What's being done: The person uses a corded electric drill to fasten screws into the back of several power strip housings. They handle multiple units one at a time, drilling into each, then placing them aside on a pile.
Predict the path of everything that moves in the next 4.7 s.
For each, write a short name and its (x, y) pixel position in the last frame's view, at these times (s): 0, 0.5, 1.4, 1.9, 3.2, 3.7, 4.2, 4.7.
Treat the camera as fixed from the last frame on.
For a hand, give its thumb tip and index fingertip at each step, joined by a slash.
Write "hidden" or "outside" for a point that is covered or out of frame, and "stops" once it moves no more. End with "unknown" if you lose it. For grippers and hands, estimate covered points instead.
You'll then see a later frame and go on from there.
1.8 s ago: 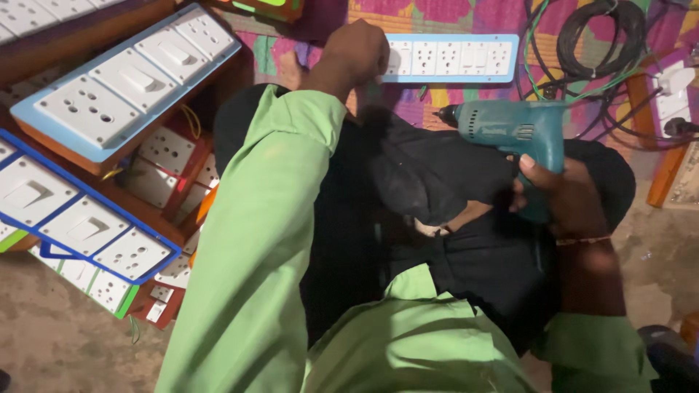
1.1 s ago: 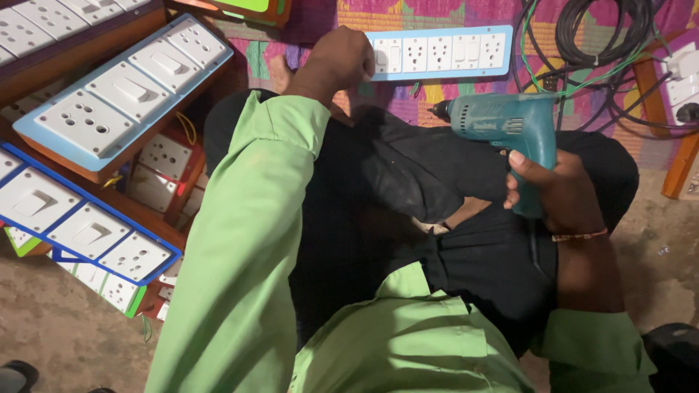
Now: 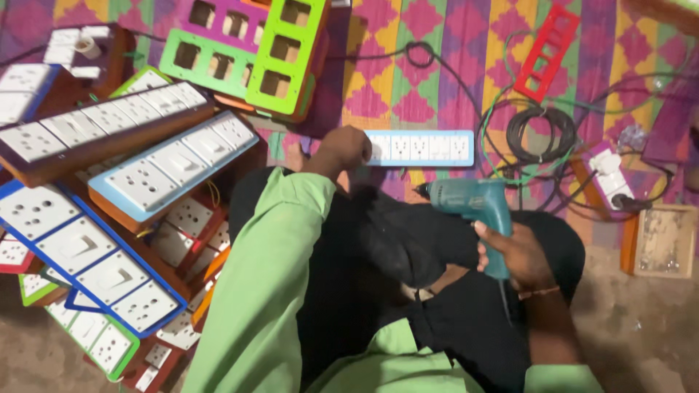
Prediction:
teal corded electric drill: (478, 205) (478, 200) (480, 203) (480, 204) (481, 205) (482, 205) (466, 202) (438, 177)
left hand: (357, 160)/(364, 158) (359, 160)/(364, 158) (358, 164)/(367, 156) (359, 162)/(368, 158) (360, 166)/(378, 124) (361, 157)/(375, 125) (356, 147)/(355, 131) (361, 152)/(360, 137)
right hand: (480, 227)/(477, 232) (478, 223)/(477, 230) (478, 223)/(477, 229) (480, 225)/(479, 230) (482, 228)/(479, 232) (483, 226)/(480, 230) (470, 230)/(470, 238) (442, 207)/(443, 210)

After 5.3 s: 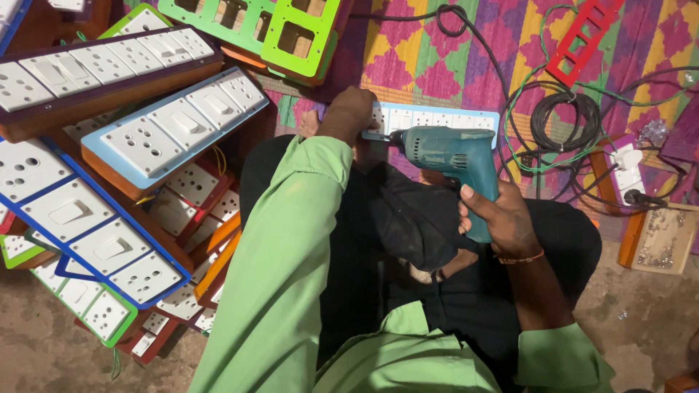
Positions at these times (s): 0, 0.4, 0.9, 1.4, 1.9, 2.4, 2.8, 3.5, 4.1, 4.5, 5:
teal corded electric drill: (460, 156) (460, 157) (462, 155) (465, 154) (474, 158) (474, 156) (471, 156) (473, 151) (467, 151) (463, 148) (457, 143)
right hand: (464, 189)/(462, 193) (464, 188)/(461, 192) (465, 185)/(461, 186) (467, 182)/(466, 186) (482, 189)/(472, 189) (485, 185)/(475, 187) (481, 184)/(472, 187) (483, 177)/(471, 179) (468, 183)/(470, 187) (463, 181)/(467, 185) (453, 179)/(463, 182)

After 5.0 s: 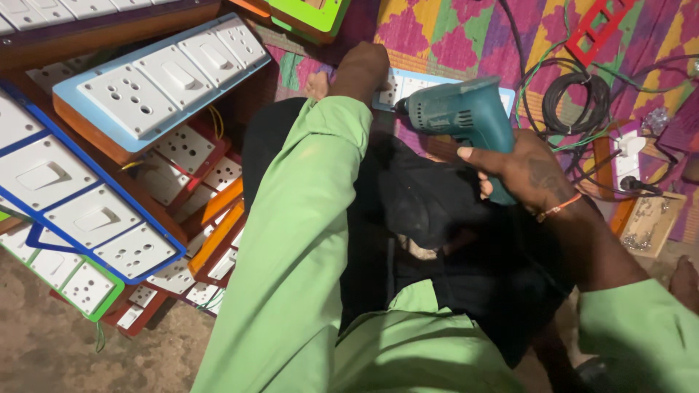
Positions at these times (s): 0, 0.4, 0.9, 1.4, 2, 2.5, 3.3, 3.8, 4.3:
teal corded electric drill: (470, 116) (468, 109) (505, 121) (610, 204) (573, 189) (558, 168) (559, 157) (571, 183) (576, 189)
slim light-blue power strip: (437, 87) (428, 85) (430, 90) (436, 95) (433, 93) (382, 24) outside hidden hidden
left hand: (385, 87)/(378, 66) (386, 87)/(381, 63) (384, 62)/(379, 52) (372, 48)/(357, 35) (392, 93)/(424, 55) (295, 148)/(240, 59) outside unknown
right hand: (463, 154)/(470, 158) (458, 145)/(470, 147) (512, 152)/(506, 156) (630, 246)/(585, 230) (596, 220)/(553, 207) (575, 185)/(541, 181) (570, 177)/(541, 172) (570, 206)/(547, 199) (564, 206)/(545, 208)

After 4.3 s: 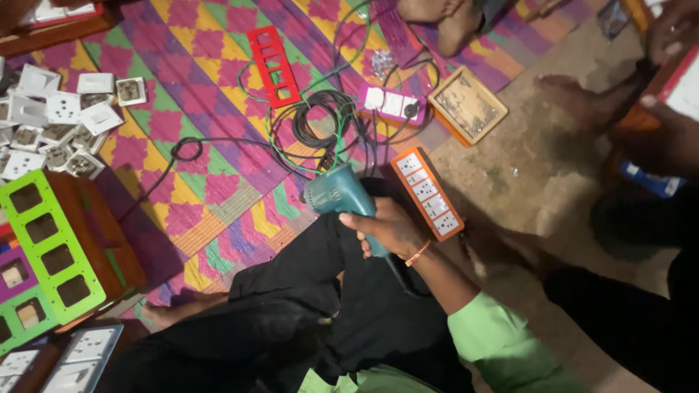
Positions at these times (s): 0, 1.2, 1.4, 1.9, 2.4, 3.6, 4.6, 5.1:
teal corded electric drill: (343, 199) (284, 233) (289, 227) (331, 201) (340, 197) (305, 210) stops
orange power strip: (427, 194) (416, 211) (431, 200) (342, 106) (226, 224) (273, 224) stops
left hand: (139, 336)/(71, 337) (428, 207)/(431, 207) (446, 194)/(455, 187) (345, 128)/(350, 72) (236, 235)/(211, 206) (266, 224)/(260, 207) (268, 235)/(257, 208) (268, 234)/(258, 207)
right hand: (345, 219)/(350, 224) (464, 255)/(459, 247) (470, 252)/(464, 244) (331, 229)/(341, 230) (348, 223)/(356, 220) (325, 237)/(334, 232) stops

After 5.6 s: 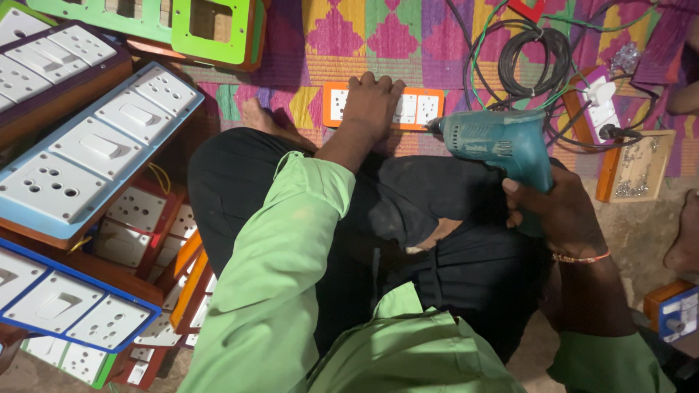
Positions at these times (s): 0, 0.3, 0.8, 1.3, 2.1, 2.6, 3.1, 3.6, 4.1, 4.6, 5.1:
teal corded electric drill: (507, 143) (505, 140) (502, 136) (503, 136) (495, 128) (519, 98) (506, 93) (504, 93) (506, 90) (489, 94) (517, 75)
left hand: (384, 117)/(398, 82) (383, 121)/(398, 82) (385, 121)/(399, 83) (384, 119)/(399, 81) (387, 119)/(397, 85) (391, 121)/(400, 83) (391, 107)/(400, 81) (388, 114)/(399, 83) (389, 114)/(398, 85) (390, 118)/(399, 81) (390, 97)/(391, 53)
right hand: (506, 185)/(512, 187) (506, 186)/(514, 191) (506, 180)/(511, 179) (504, 180)/(513, 183) (499, 171)/(507, 169) (518, 142)/(519, 145) (506, 135)/(508, 142) (505, 135)/(506, 137) (499, 132)/(503, 127) (487, 138)/(487, 137) (506, 128)/(502, 120)

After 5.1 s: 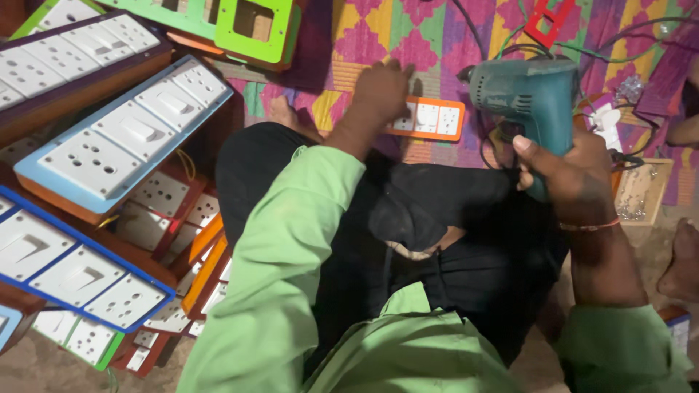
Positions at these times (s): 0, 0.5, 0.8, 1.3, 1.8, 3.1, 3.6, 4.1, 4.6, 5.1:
teal corded electric drill: (535, 96) (446, 93) (446, 94) (443, 97) (442, 98) (443, 100) (439, 103) (437, 100) (437, 95) (433, 94)
left hand: (407, 108)/(411, 66) (363, 96)/(351, 96) (360, 95)/(345, 84) (361, 96)/(349, 79) (362, 96)/(349, 80) (362, 86)/(352, 74) (362, 89)/(353, 76) (363, 91)/(353, 77) (364, 90)/(351, 73) (365, 85)/(352, 71)
right hand: (521, 144)/(517, 137) (446, 135)/(452, 136) (449, 136)/(453, 138) (447, 139)/(451, 141) (447, 139)/(450, 139) (448, 144)/(452, 146) (444, 144)/(446, 143) (442, 144)/(446, 146) (439, 136)/(450, 140) (431, 135)/(454, 142)

